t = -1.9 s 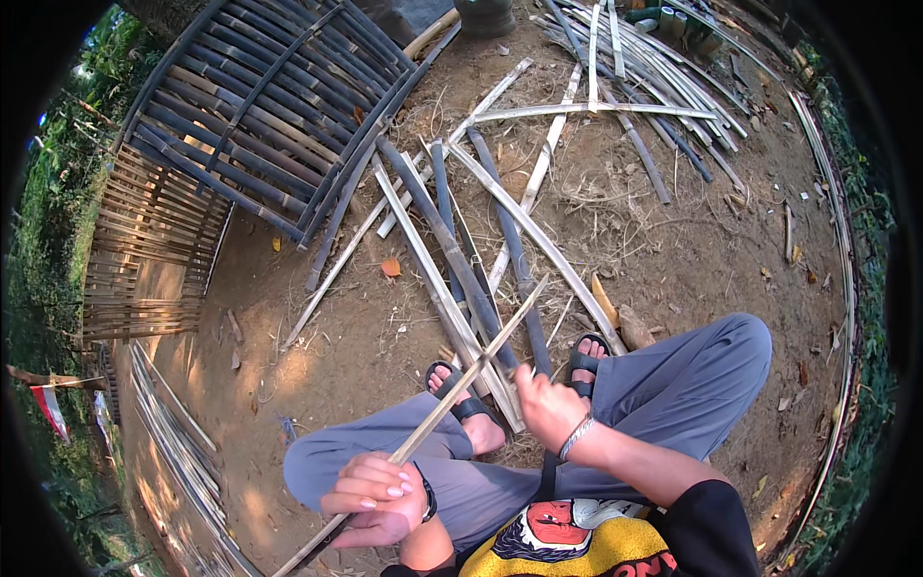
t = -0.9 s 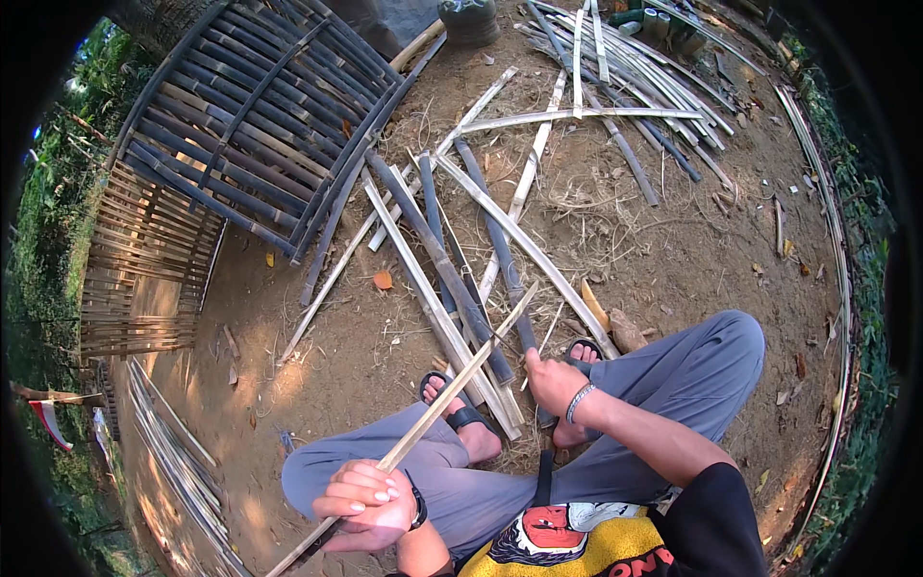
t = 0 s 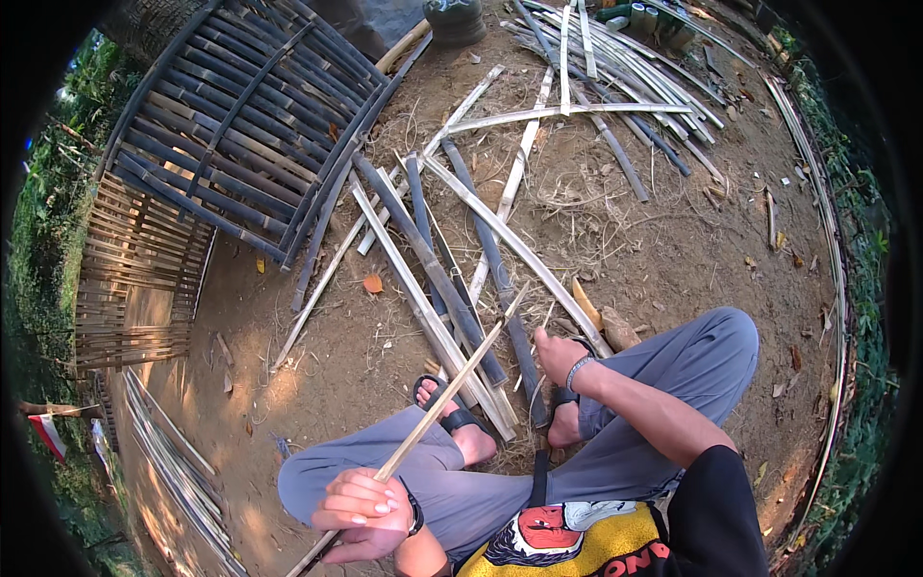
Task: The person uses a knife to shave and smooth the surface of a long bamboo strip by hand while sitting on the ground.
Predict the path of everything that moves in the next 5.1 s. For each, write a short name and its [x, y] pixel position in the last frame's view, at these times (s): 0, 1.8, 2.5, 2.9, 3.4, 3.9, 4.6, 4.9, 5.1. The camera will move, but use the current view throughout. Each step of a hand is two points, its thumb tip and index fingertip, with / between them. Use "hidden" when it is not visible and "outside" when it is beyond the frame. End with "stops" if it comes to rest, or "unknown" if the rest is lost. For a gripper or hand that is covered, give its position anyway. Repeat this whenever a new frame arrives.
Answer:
long split bamboo strip: [410, 440] [428, 447] [426, 451] [423, 452] [422, 454] [420, 457] [422, 461] [423, 456] [428, 452]
knife with yellow handle: [528, 332] [498, 418] [485, 443] [479, 443] [481, 435] [479, 431] [467, 457] [477, 429] [476, 439]
left hand: [321, 567]/[358, 521] outside/[399, 543] outside/[402, 543] [372, 574]/[402, 539] outside/[404, 542] [369, 570]/[399, 538] [372, 572]/[402, 539] [371, 568]/[401, 538] [379, 571]/[405, 542]
right hand: [539, 358]/[539, 349] [524, 432]/[525, 418] [502, 463]/[509, 450] [501, 463]/[501, 446] [497, 460]/[502, 448] [496, 449]/[503, 433] [501, 465]/[498, 445] [510, 443]/[510, 425] [506, 461]/[507, 442]

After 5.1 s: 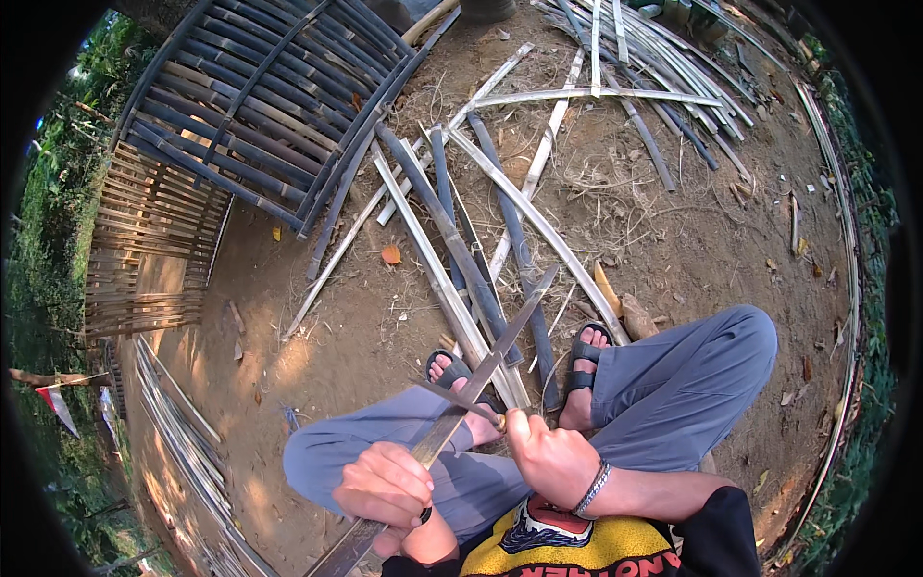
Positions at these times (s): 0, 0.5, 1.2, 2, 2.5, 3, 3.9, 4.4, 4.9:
long split bamboo strip: [444, 428] [437, 422] [443, 415] [429, 414] [441, 416] [432, 405] [445, 406] [431, 397] [416, 399]
knife with yellow handle: [492, 417] [521, 367] [532, 354] [507, 366] [534, 337] [532, 330] [531, 327] [554, 306] [536, 314]
left hand: [384, 553]/[412, 523] [365, 544]/[399, 516] [362, 543]/[399, 514] [341, 524]/[380, 505] [364, 537]/[396, 515] [339, 514]/[370, 504] [365, 528]/[392, 519] [337, 498]/[362, 498] [319, 485]/[344, 490]
right hand: [520, 442]/[523, 422] [535, 391]/[543, 379] [551, 379]/[551, 364] [539, 385]/[539, 370] [559, 359]/[558, 348] [558, 345]/[555, 334] [563, 342]/[561, 330] [567, 332]/[568, 320] [560, 331]/[559, 325]

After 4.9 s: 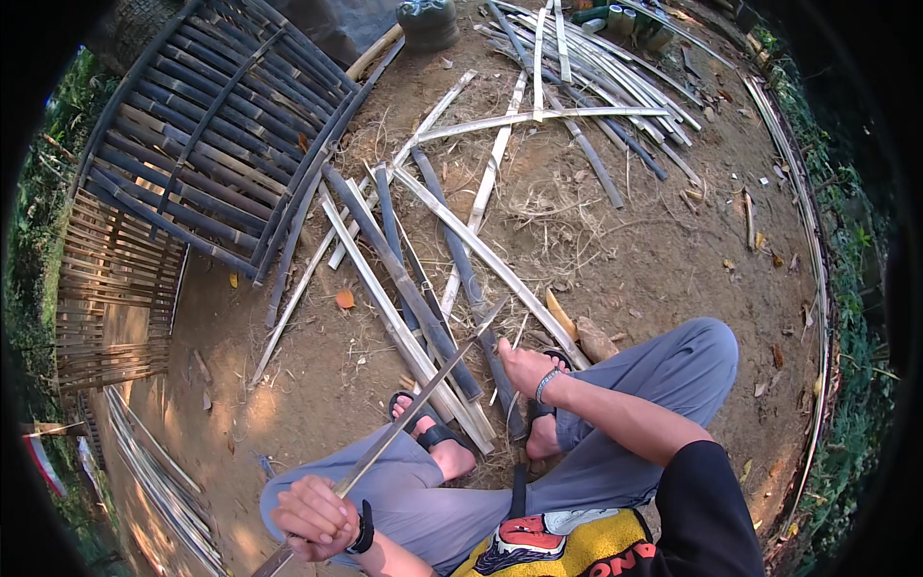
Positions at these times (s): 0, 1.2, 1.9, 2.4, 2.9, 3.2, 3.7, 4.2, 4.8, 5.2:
long split bamboo strip: [375, 453] [363, 443] [363, 439] [353, 425] [343, 434] stops
knife with yellow handle: [492, 348] [497, 334] [505, 324] [480, 338] [475, 340] [473, 343] [485, 322] [482, 339] [484, 329] [486, 325]
left hand: [295, 540]/[320, 542] [265, 521]/[298, 529] [263, 518]/[296, 528] [239, 487]/[271, 495] [238, 486]/[272, 493] [238, 488]/[272, 495] [236, 482]/[271, 493] [240, 492]/[276, 503] stops
right hand: [517, 362]/[516, 356] [514, 353]/[513, 347] [518, 341]/[519, 336] [490, 356]/[496, 347] [493, 352]/[493, 345] [493, 354]/[492, 348] [500, 339]/[501, 335] [499, 351]/[501, 343] [501, 344]/[500, 338] [509, 338]/[507, 330]

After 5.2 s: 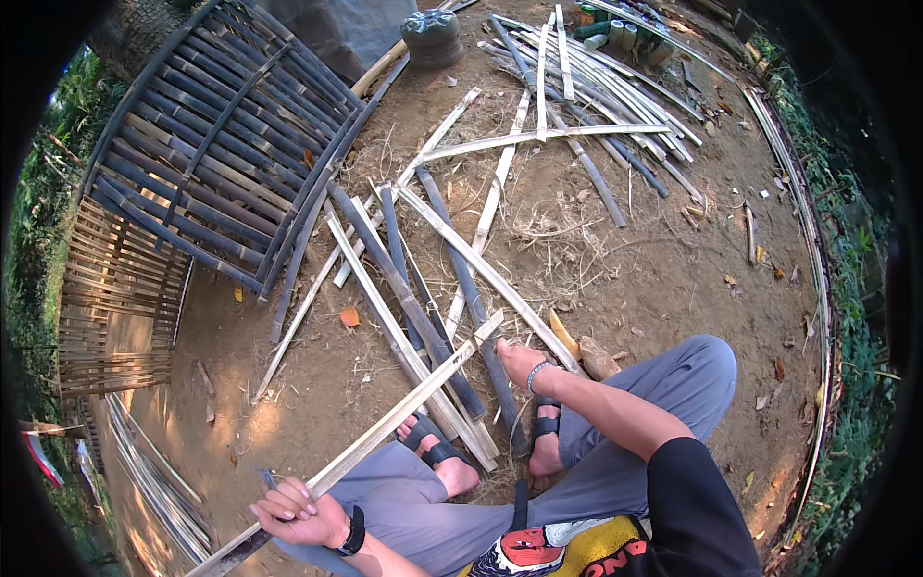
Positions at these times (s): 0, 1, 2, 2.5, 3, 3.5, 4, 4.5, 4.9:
long split bamboo strip: [358, 450] [364, 445] [361, 452] [357, 452] [367, 467] [378, 467] [365, 460] [357, 453] [350, 466]
knife with yellow handle: [492, 345] [512, 332] [505, 343] [504, 344] [492, 361] [522, 346] [512, 344] [518, 331] [547, 342]
left hand: [250, 504]/[289, 519] [249, 503]/[288, 519] [255, 502]/[295, 518] [256, 501]/[293, 516] [282, 538]/[320, 543] [307, 551]/[332, 551] [279, 529]/[303, 537] [260, 504]/[290, 518] [217, 557]/[245, 566]
right hand: [514, 358]/[513, 350] [525, 347]/[526, 340] [517, 359]/[518, 355] [521, 360]/[522, 355] [510, 375]/[511, 369] [530, 370]/[529, 359] [525, 363]/[525, 353] [523, 348]/[532, 340] [545, 381]/[547, 368]

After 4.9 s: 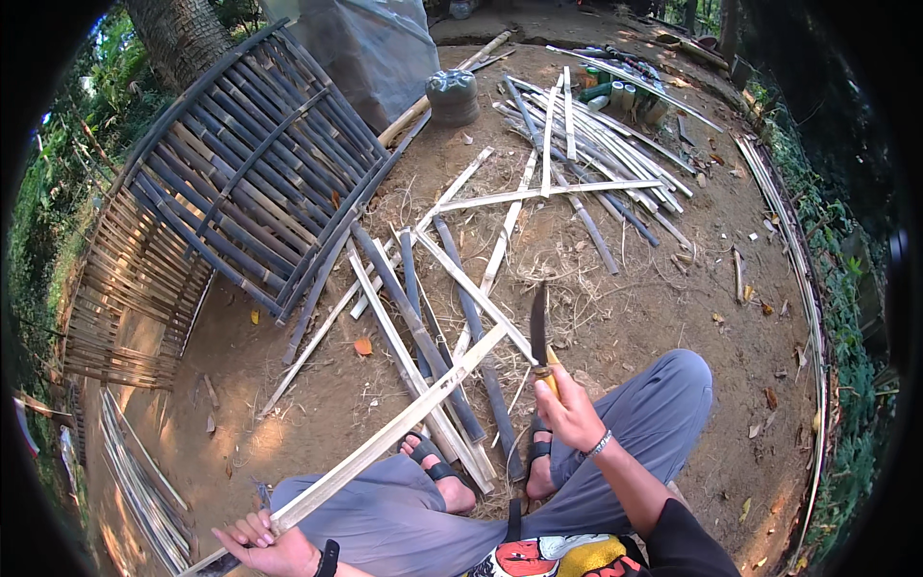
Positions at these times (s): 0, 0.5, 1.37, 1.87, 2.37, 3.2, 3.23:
long split bamboo strip: [361, 459] [431, 417] [442, 437] [440, 438] [434, 441] [445, 429] [445, 427]
knife with yellow handle: [541, 355] [632, 338] [595, 343] [582, 355] [564, 381] [564, 305] [565, 304]
left hand: [214, 530]/[241, 542] [249, 522]/[274, 541] [257, 506]/[278, 524] stops
right hand: [539, 386]/[541, 379] [627, 364]/[632, 354] [602, 360]/[602, 368] [594, 370]/[591, 377] [580, 395]/[580, 397] [565, 338]/[576, 316] [565, 338]/[577, 316]

